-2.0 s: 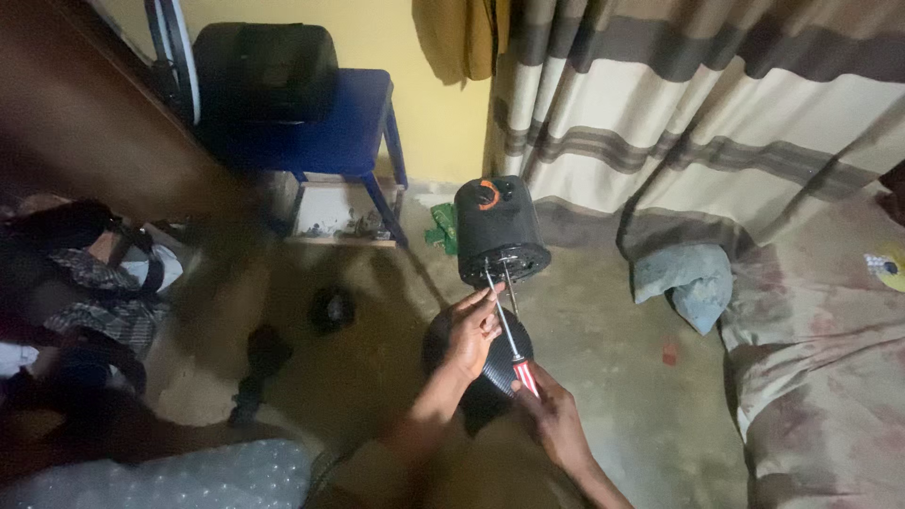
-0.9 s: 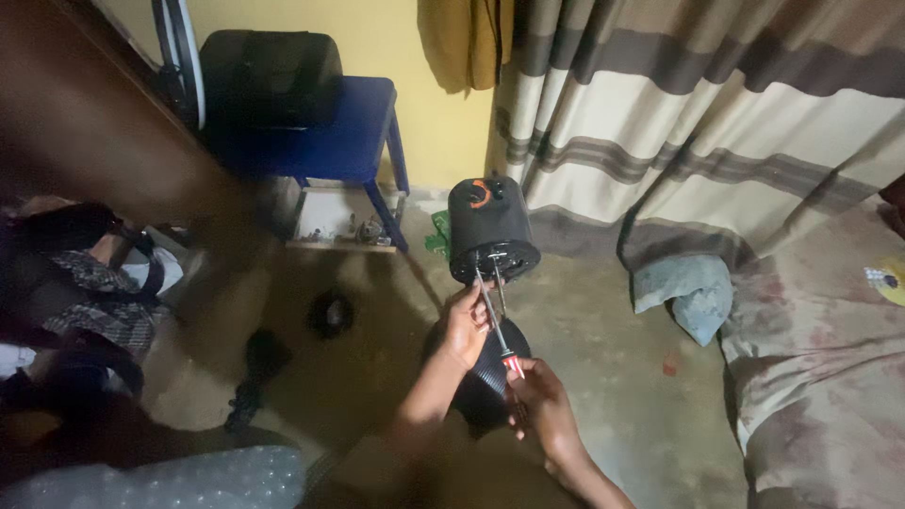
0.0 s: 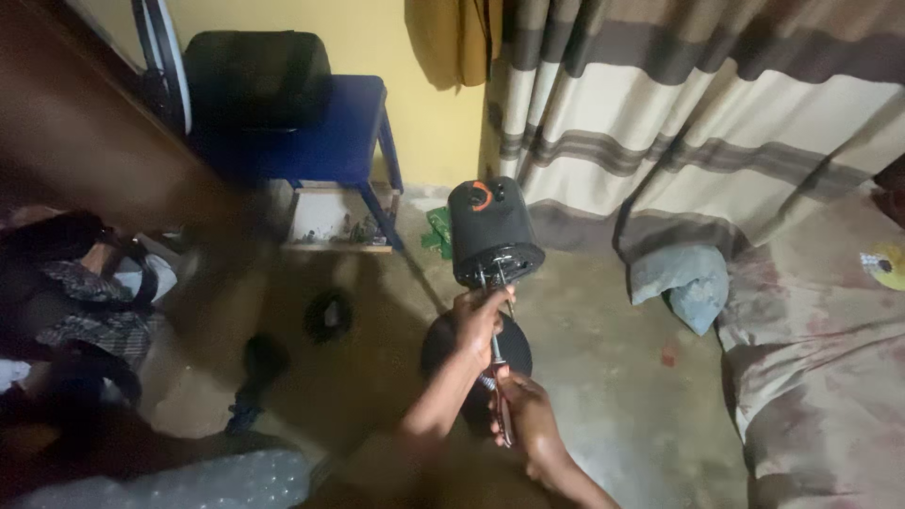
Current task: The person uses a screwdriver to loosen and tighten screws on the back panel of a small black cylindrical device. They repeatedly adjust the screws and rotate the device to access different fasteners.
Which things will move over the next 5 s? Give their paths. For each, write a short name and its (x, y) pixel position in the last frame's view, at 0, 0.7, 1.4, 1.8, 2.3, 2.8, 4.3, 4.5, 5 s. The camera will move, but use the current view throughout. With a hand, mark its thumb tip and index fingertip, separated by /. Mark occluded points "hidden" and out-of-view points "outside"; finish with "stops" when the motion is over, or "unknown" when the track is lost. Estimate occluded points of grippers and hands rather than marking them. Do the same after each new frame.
screwdriver with stars-and-stripes handle: (499, 363) (508, 368) (555, 356) (550, 353) (549, 350) (542, 348) (462, 346) (464, 352) (462, 357)
left hand: (510, 294)/(505, 295) (506, 288)/(502, 292) (513, 282)/(511, 285) (511, 286)/(515, 276) (514, 286)/(522, 272) (506, 285)/(511, 275) (456, 327)/(470, 346) (462, 334)/(471, 354) (456, 336)/(466, 356)
right hand: (507, 373)/(489, 382) (521, 374)/(503, 395) (554, 382)/(557, 345) (550, 380)/(551, 346) (548, 377)/(550, 341) (543, 368)/(550, 362) (511, 322)/(517, 326) (522, 311)/(506, 335) (524, 310)/(512, 331)

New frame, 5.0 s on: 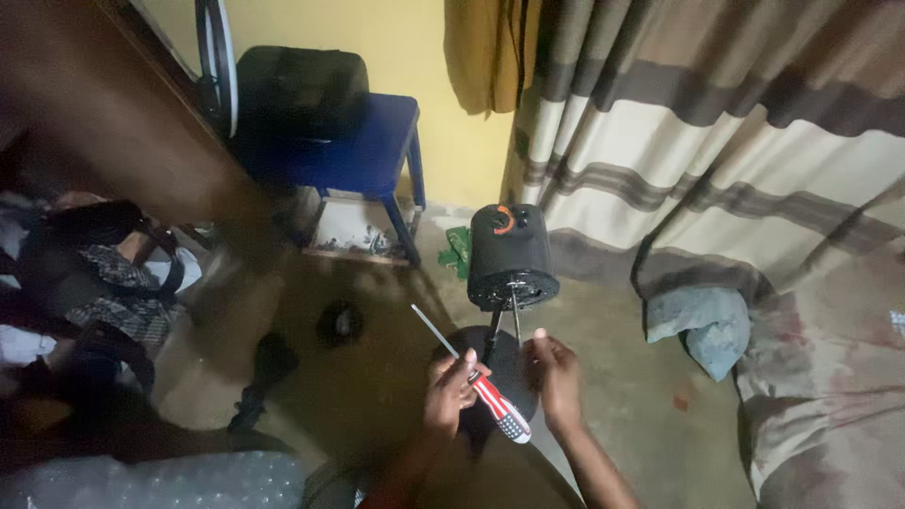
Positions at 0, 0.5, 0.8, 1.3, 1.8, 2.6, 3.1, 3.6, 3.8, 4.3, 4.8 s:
screwdriver with stars-and-stripes handle: (474, 376) (476, 378) (478, 377) (476, 376) (476, 380) (475, 378) (474, 379) (478, 381) (472, 385) (474, 396) (498, 388)
black cylindrical fan motor: (511, 257) (513, 262) (511, 262) (514, 270) (517, 272) (514, 262) (518, 268) (516, 271) (510, 270) (510, 281) (505, 267)
left hand: (469, 355)/(478, 376) (471, 353)/(483, 377) (474, 356)/(483, 377) (475, 354)/(483, 374) (475, 357)/(482, 377) (473, 358)/(482, 379) (472, 356)/(479, 379) (476, 358)/(485, 381) (475, 363)/(481, 386) (473, 370)/(491, 381) (499, 363)/(510, 388)
right hand: (540, 335)/(526, 355) (516, 339)/(527, 348) (528, 336)/(509, 358) (522, 341)/(520, 363) (507, 348)/(517, 359) (520, 341)/(505, 351) (525, 350)/(516, 353) (501, 348)/(520, 361) (516, 355)/(508, 360) (539, 263)/(552, 263) (497, 239)/(509, 233)

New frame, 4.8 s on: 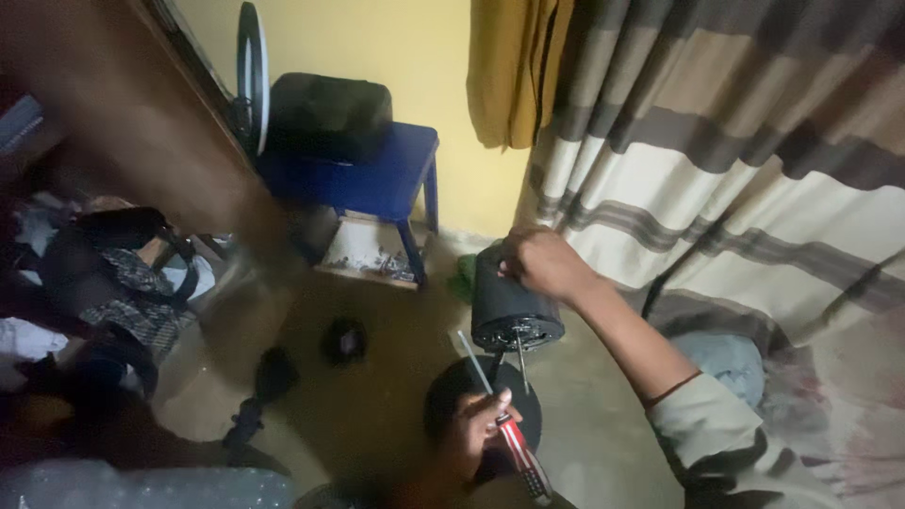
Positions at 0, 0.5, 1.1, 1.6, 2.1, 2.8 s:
black cylindrical fan motor: (515, 296) (521, 299) (516, 301) (514, 301) (519, 300) (533, 298)
right hand: (508, 267)/(520, 262) (521, 272)/(501, 263) (526, 275)/(505, 257) (511, 274)/(519, 266) (513, 254)/(535, 249) (526, 372)/(521, 393)

